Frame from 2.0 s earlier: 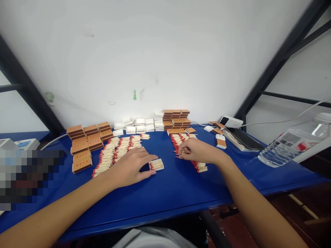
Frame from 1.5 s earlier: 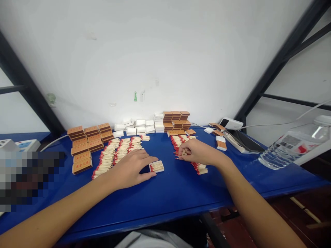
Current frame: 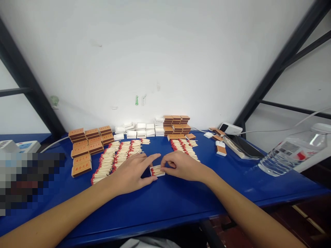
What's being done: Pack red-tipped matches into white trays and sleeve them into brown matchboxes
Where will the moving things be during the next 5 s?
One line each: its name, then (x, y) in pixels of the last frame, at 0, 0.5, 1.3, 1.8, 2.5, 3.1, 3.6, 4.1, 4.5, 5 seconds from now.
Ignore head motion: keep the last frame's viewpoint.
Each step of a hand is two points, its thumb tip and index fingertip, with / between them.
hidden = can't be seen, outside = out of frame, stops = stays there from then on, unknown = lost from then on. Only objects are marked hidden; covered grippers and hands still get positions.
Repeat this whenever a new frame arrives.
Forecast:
red-tipped match: hidden hidden (177, 160) (177, 160) (177, 162) (178, 162) (173, 163) (175, 153) (179, 160) (179, 160)
right hand: (163, 170)/(163, 171) (181, 155)/(184, 159) (181, 160)/(183, 163) (180, 161)/(182, 163) (180, 164)/(182, 165) (176, 163)/(182, 163) (174, 163)/(177, 165) (174, 153)/(178, 157) (184, 162)/(186, 165) (188, 162)/(188, 165)

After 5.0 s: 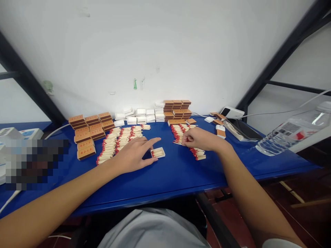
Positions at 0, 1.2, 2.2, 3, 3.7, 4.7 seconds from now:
red-tipped match: (178, 143) (176, 145) (178, 142) (183, 145) (177, 146) (171, 147)
right hand: (186, 145)/(186, 147) (177, 146)/(180, 147) (179, 140)/(182, 143) (186, 145)/(186, 147) (177, 146)/(181, 148) (172, 144)/(174, 146)

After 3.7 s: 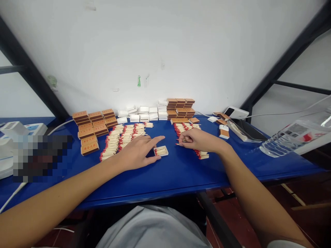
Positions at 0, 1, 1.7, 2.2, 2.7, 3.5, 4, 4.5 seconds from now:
red-tipped match: (179, 145) (174, 145) (172, 148) (173, 149) (175, 145) (166, 146) hidden hidden
red-tipped match: hidden (175, 149) (175, 149) (175, 149) (175, 149) (181, 147) (185, 145) (185, 143)
right hand: (180, 145)/(183, 146) (175, 143)/(177, 144) (172, 147)/(175, 149) (174, 149)/(177, 146) (177, 145)/(178, 147) (168, 146)/(171, 147) (185, 146)/(187, 145) (184, 144)/(186, 144)

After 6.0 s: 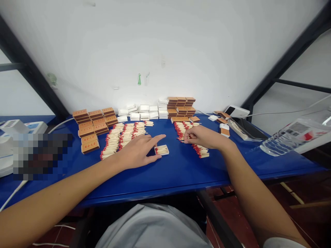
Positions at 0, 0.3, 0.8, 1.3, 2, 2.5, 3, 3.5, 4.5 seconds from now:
red-tipped match: (185, 142) (173, 140) (163, 147) hidden hidden hidden hidden hidden hidden
red-tipped match: hidden hidden hidden hidden hidden hidden (183, 142) (163, 147) hidden
left hand: (160, 155)/(165, 136) (160, 156)/(165, 137) (160, 156)/(164, 137) (161, 156)/(162, 148) (160, 156)/(162, 147) (160, 156)/(163, 145) (161, 156)/(163, 144) (160, 156)/(165, 137) (161, 156)/(159, 151)
right hand: (185, 142)/(186, 144) (174, 141)/(176, 143) (167, 146)/(169, 147) (181, 131)/(183, 134) (186, 140)/(188, 141) (185, 142)/(188, 144) (182, 142)/(186, 144) (167, 147)/(169, 147) (187, 140)/(188, 142)

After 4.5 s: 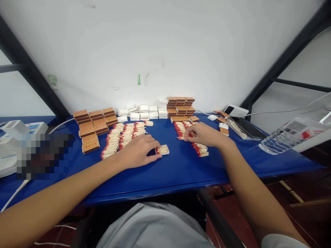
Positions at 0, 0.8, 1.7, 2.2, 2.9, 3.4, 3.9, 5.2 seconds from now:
red-tipped match: hidden (181, 143) (162, 148) hidden hidden hidden hidden hidden
left hand: (161, 155)/(158, 151) (161, 155)/(163, 145) (160, 155)/(164, 138) (160, 155)/(164, 137) (160, 156)/(161, 144) (160, 156)/(160, 146) (160, 156)/(162, 143) (161, 156)/(161, 146)
right hand: (186, 139)/(188, 141) (183, 144)/(187, 145) (167, 151)/(168, 152) (163, 152)/(167, 153) (164, 149)/(167, 150) (161, 152)/(163, 153) (161, 151)/(165, 152) (180, 139)/(183, 140)

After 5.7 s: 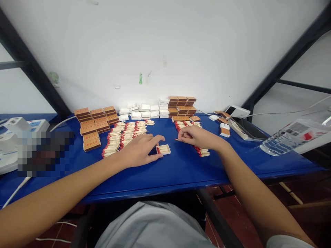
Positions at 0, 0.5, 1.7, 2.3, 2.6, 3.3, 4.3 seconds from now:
red-tipped match: (178, 140) (162, 145) hidden hidden hidden hidden hidden
red-tipped match: hidden hidden (181, 139) (169, 142) (162, 147) hidden hidden
left hand: (162, 154)/(163, 142) (161, 154)/(166, 138) (161, 155)/(162, 144) (161, 154)/(165, 136) (161, 154)/(165, 135) (161, 153)/(166, 135) (159, 153)/(163, 137)
right hand: (178, 140)/(182, 142) (165, 145)/(167, 146) (183, 140)/(184, 141) (171, 142)/(173, 144) (166, 148)/(167, 150) (162, 146)/(164, 147) (194, 116)/(200, 117)

